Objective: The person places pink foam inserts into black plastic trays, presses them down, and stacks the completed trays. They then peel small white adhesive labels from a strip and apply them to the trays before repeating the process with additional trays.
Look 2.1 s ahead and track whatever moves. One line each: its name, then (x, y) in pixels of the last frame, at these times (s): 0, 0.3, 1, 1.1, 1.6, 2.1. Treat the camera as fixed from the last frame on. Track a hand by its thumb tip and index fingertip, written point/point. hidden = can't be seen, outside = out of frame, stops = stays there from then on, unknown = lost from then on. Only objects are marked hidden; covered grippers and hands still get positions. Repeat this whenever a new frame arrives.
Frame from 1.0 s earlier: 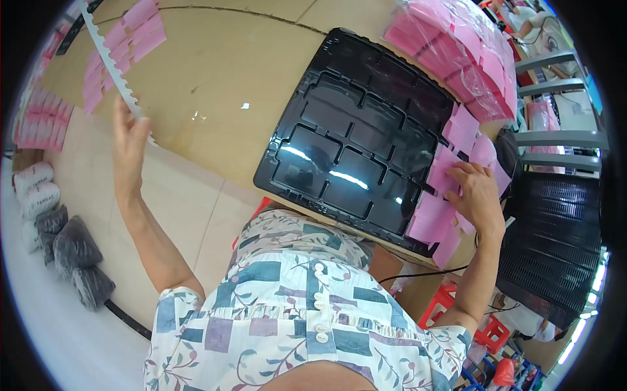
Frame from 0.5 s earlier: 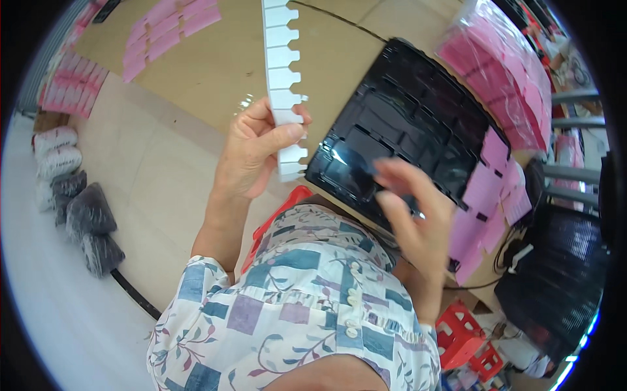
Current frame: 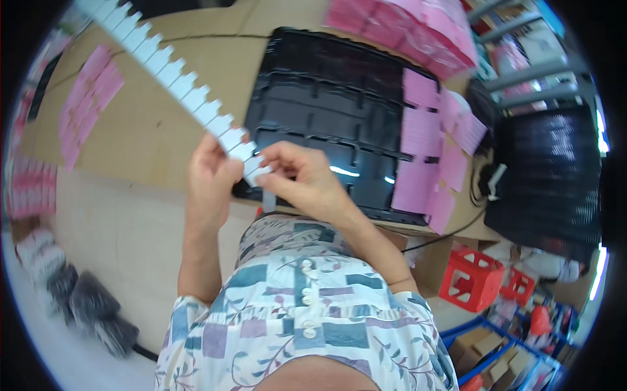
long white notched label strip: (170, 75) (185, 59) (226, 73) (221, 75) (182, 64) (189, 70)
small white adhesive label: (259, 175) (266, 166) (285, 159) (289, 160) (344, 144) (391, 132)
left hand: (243, 150)/(240, 129) (255, 145)/(257, 140) (277, 143)/(284, 136) (282, 143)/(287, 136) (281, 136)/(285, 134) (273, 150)/(278, 145)
right hand: (258, 178)/(259, 167) (274, 177)/(275, 166) (294, 151)/(296, 151) (296, 151)/(298, 153) (298, 172)/(306, 171) (402, 127)/(404, 127)

